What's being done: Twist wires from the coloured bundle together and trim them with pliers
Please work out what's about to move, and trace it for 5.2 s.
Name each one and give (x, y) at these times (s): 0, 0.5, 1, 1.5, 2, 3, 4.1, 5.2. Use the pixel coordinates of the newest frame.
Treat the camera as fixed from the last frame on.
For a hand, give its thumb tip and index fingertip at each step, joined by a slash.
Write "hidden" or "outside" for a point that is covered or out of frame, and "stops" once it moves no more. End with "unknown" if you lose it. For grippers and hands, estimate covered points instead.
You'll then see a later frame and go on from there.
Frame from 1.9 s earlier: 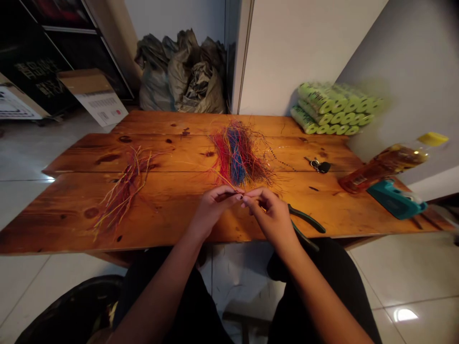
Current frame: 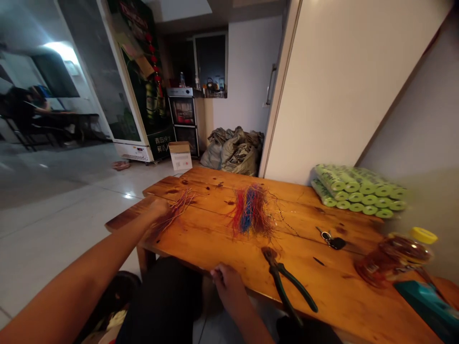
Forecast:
small bunch of thin coloured wires: (214, 271) (233, 263) (269, 251) (263, 285) (281, 253) (269, 236) (251, 255) (234, 266)
right hand: (215, 270)/(213, 279) (236, 262)/(233, 273) (289, 250)/(284, 254) (270, 266)/(259, 265) (294, 256)/(285, 249) (285, 244)/(275, 238) (261, 256)/(254, 266) (241, 267)/(228, 279)

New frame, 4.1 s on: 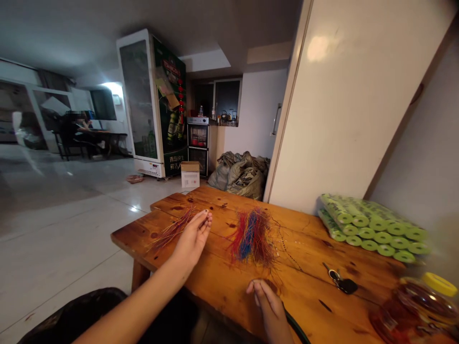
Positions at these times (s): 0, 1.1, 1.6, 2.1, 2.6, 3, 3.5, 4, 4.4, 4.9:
small bunch of thin coloured wires: (245, 281) (227, 292) (228, 288) (251, 279) (270, 275) (269, 273) (244, 286) (239, 324) (248, 312) (236, 305)
left hand: (207, 216)/(206, 212) (229, 278)/(228, 280) (225, 267)/(226, 269) (233, 246)/(235, 251) (244, 249)/(244, 253) (246, 251)/(245, 253) (237, 292)/(237, 302) outside outside (215, 313)/(222, 318)
right hand: (256, 284)/(249, 297) (234, 294)/(219, 307) (231, 295)/(228, 319) (254, 282)/(248, 298) (272, 275)/(264, 283) (270, 274)/(263, 281) (249, 278)/(242, 281) (255, 285)/(252, 286) (261, 284)/(257, 286) (249, 288)/(246, 296)

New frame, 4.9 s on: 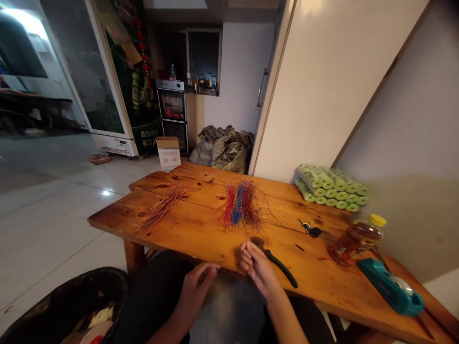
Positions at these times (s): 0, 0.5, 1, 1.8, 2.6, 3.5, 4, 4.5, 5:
small bunch of thin coloured wires: (235, 258) (227, 255) (224, 258) (222, 254) (228, 256) (236, 281) (232, 282) (220, 269) (225, 274)
left hand: (218, 266)/(223, 269) (225, 250)/(227, 247) (224, 250)/(223, 250) (217, 243)/(218, 249) (223, 246)/(226, 252) (235, 269)/(240, 273) (233, 270)/(236, 274) (221, 256)/(223, 259) (226, 264)/(229, 266)
right hand: (246, 243)/(243, 250) (225, 254)/(223, 269) (223, 259)/(220, 273) (229, 255)/(227, 267) (249, 235)/(248, 229) (243, 297)/(241, 272) (247, 305)/(234, 290) (239, 240)/(236, 226) (236, 273)/(232, 254)

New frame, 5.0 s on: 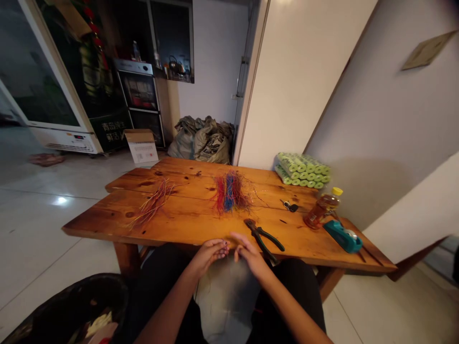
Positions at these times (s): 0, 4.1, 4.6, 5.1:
small bunch of thin coloured wires: (228, 251) hidden hidden (189, 241)

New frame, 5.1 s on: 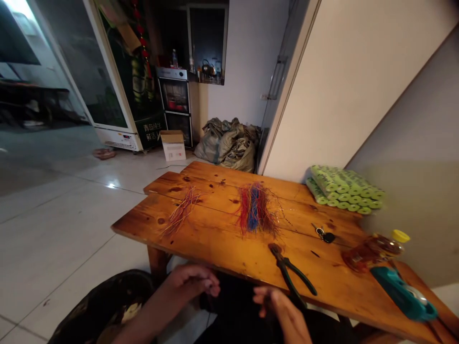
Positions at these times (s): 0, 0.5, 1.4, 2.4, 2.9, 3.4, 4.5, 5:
small bunch of thin coloured wires: (217, 287) (237, 286) (233, 264) (238, 271) hidden hidden (252, 299) (254, 304)
left hand: (213, 279)/(216, 289) (242, 294)/(243, 303) (235, 263)/(236, 270) (241, 271)/(241, 274) unknown

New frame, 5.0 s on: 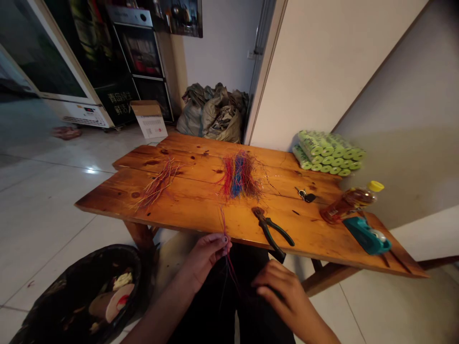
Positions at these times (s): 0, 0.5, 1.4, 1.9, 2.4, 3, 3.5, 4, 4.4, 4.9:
small bunch of thin coloured wires: (229, 258) (242, 251) (245, 253) (244, 255) (248, 259) (223, 240) (238, 243) (239, 244) (240, 246) (239, 249)
left hand: (230, 239)/(229, 240) (245, 250)/(246, 252) (247, 260)/(248, 264) (247, 261)/(249, 265) (244, 265)/(246, 270) (227, 227)/(229, 229) (241, 235)/(243, 235) stops
right hand: (259, 282)/(251, 283) (249, 237)/(242, 234) (261, 190)/(254, 190) (260, 192)/(255, 195) (324, 156)/(324, 157) (295, 203)/(292, 204) (248, 202)/(247, 200) (250, 201)/(248, 200) (250, 197)/(247, 194) (248, 200)/(241, 194)

